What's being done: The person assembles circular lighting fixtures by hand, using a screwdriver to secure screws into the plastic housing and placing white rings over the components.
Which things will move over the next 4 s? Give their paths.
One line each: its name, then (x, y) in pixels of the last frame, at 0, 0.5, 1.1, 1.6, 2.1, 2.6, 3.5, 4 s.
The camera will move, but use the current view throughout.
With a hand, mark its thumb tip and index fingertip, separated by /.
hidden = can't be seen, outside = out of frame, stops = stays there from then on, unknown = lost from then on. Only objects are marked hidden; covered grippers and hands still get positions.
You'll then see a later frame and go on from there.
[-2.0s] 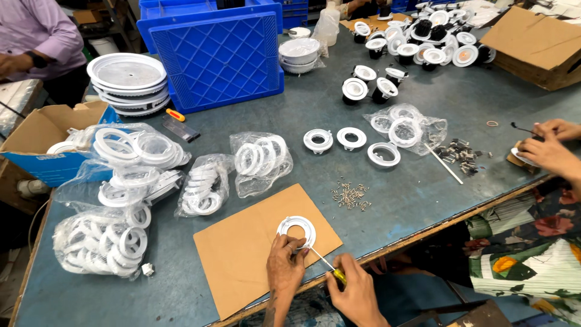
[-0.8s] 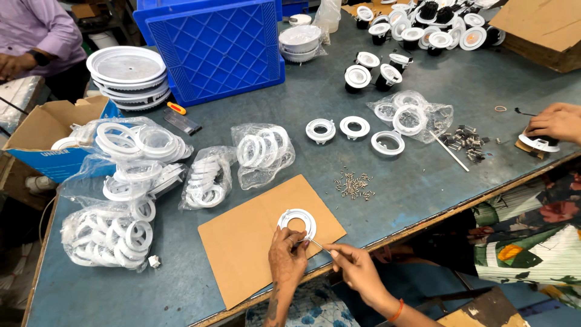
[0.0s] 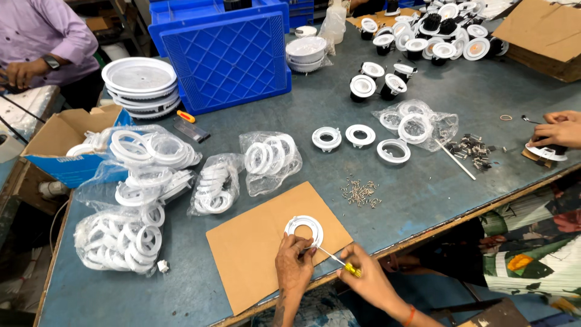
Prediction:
yellow-handled screwdriver: (343, 263) (343, 260) (467, 176) (425, 178) (336, 260) (342, 258) (338, 257) (344, 267)
right hand: (340, 267)/(342, 258) (344, 258)/(344, 257) (467, 185)/(467, 172) (439, 194)/(431, 184) (349, 271)/(339, 258) (353, 273)/(344, 257) (349, 271)/(340, 253) (344, 270)/(347, 261)

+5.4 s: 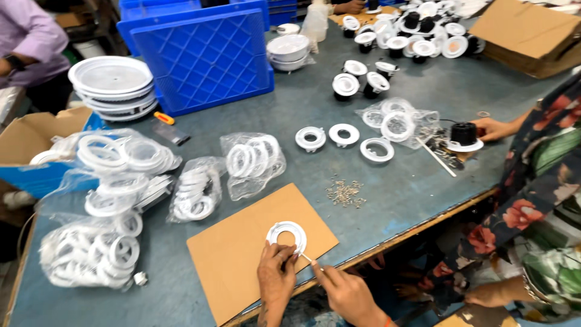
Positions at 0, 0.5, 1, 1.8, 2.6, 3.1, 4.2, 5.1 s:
yellow-handled screwdriver: (316, 265) (316, 263) (414, 189) (378, 200) (320, 267) stops
right hand: (329, 283)/(315, 261) (325, 279)/(316, 258) (412, 186)/(415, 174) (378, 210)/(369, 187) (332, 282)/(321, 263) (331, 276)/(323, 259) (324, 278)/(318, 258) (327, 279)/(317, 257)

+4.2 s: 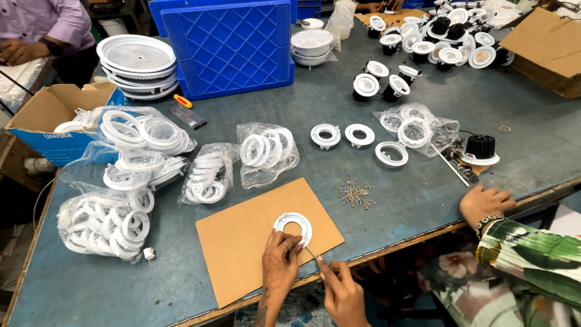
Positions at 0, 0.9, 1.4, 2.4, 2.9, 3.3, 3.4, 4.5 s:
yellow-handled screwdriver: (318, 261) (319, 261) (321, 264) (331, 226) (321, 258) (352, 238) (384, 226) (365, 231)
left hand: (297, 246)/(301, 238) (298, 249)/(300, 239) (297, 250)/(300, 240) (276, 233)/(282, 220) (292, 249)/(296, 239) (300, 252)/(300, 241) stops
right hand: (324, 276)/(319, 256) (327, 277)/(319, 255) (322, 270)/(317, 257) (318, 230)/(318, 218) (315, 257)/(318, 249) (347, 241)/(347, 238) (381, 226)/(381, 221) (359, 236)/(352, 218)

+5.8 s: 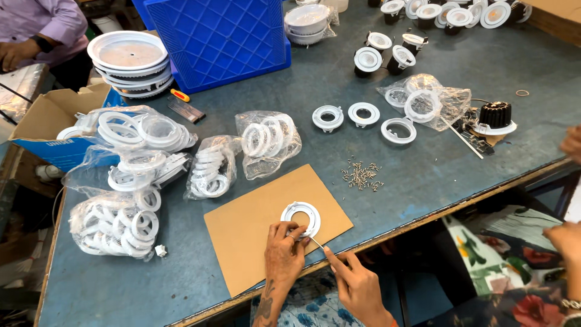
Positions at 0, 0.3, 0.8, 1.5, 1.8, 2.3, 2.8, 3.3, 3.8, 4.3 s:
yellow-handled screwdriver: (325, 250) (327, 251) (324, 251) (330, 255) (336, 258) (334, 255) (330, 258) (321, 256) stops
left hand: (307, 241)/(306, 230) (306, 240)/(308, 228) (302, 241)/(308, 229) (302, 241)/(306, 230) (301, 242)/(305, 230) (299, 241)/(301, 231) (300, 242)/(302, 231) (297, 243)/(299, 233) stops
right hand: (338, 271)/(326, 246) (339, 271)/(328, 247) (336, 274)/(330, 247) (334, 258)/(335, 254) (331, 262)/(341, 255) (333, 258)/(338, 252) (330, 258)/(327, 256) (327, 265)/(322, 255) (322, 269)/(318, 254) (328, 268)/(322, 252)

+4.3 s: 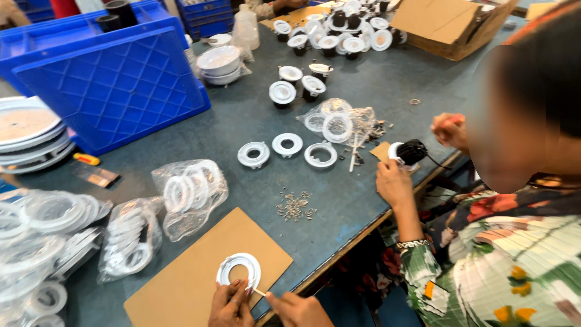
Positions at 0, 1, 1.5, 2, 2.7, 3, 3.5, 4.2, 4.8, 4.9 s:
yellow-handled screwdriver: (269, 297) (267, 244) (272, 240) (258, 249) (260, 252) (261, 253) (259, 251) (267, 246) (263, 248) (263, 250)
assembled white ring housing: (239, 273) (246, 273) (238, 251) (275, 139) (284, 136) (286, 141) stops
left hand: (244, 293)/(245, 281) (218, 283)/(237, 269) (224, 267)/(232, 257) (277, 144)/(279, 135) (284, 148)/(287, 142) (287, 152)/(287, 137) (201, 268)/(197, 260) (191, 235)/(194, 218) (188, 211)/(187, 203) (187, 219)/(180, 208)
right hand: (280, 309)/(270, 294) (266, 255)/(261, 239) (265, 247)/(265, 235) (397, 141)/(394, 147) (412, 133)/(408, 143) (374, 165)/(372, 170) (256, 253)/(258, 249) stops

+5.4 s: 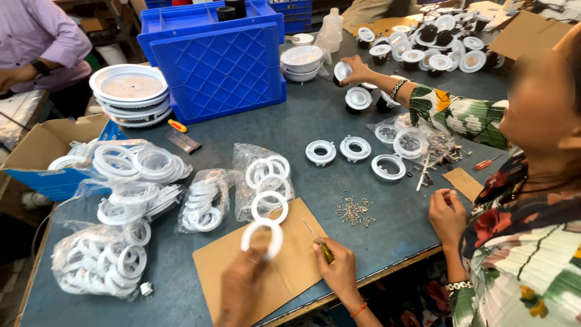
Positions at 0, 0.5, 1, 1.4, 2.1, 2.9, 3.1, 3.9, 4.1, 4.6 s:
white outer ring: (261, 239) (287, 257) (302, 248) (284, 261) (279, 270) stops
white inner ring: hidden hidden hidden hidden hidden hidden (208, 195) (265, 265) (280, 267) (297, 274)
left hand: (262, 263)/(263, 253) (296, 279)/(273, 239) (309, 274)/(300, 219) (292, 284)/(274, 241) (213, 212)/(220, 205) (216, 226)/(208, 219) (215, 219)/(212, 213) (253, 275)/(260, 269) (267, 280)/(275, 274) (280, 281)/(292, 277)
right hand: (315, 244)/(318, 240) (318, 244)/(320, 240) (319, 243)/(320, 240) (318, 244)/(320, 240) (317, 246)/(318, 241) (315, 247)/(318, 243) (316, 247)/(319, 244) (314, 253)/(316, 252) (311, 254)/(311, 241) (312, 260)/(304, 251)

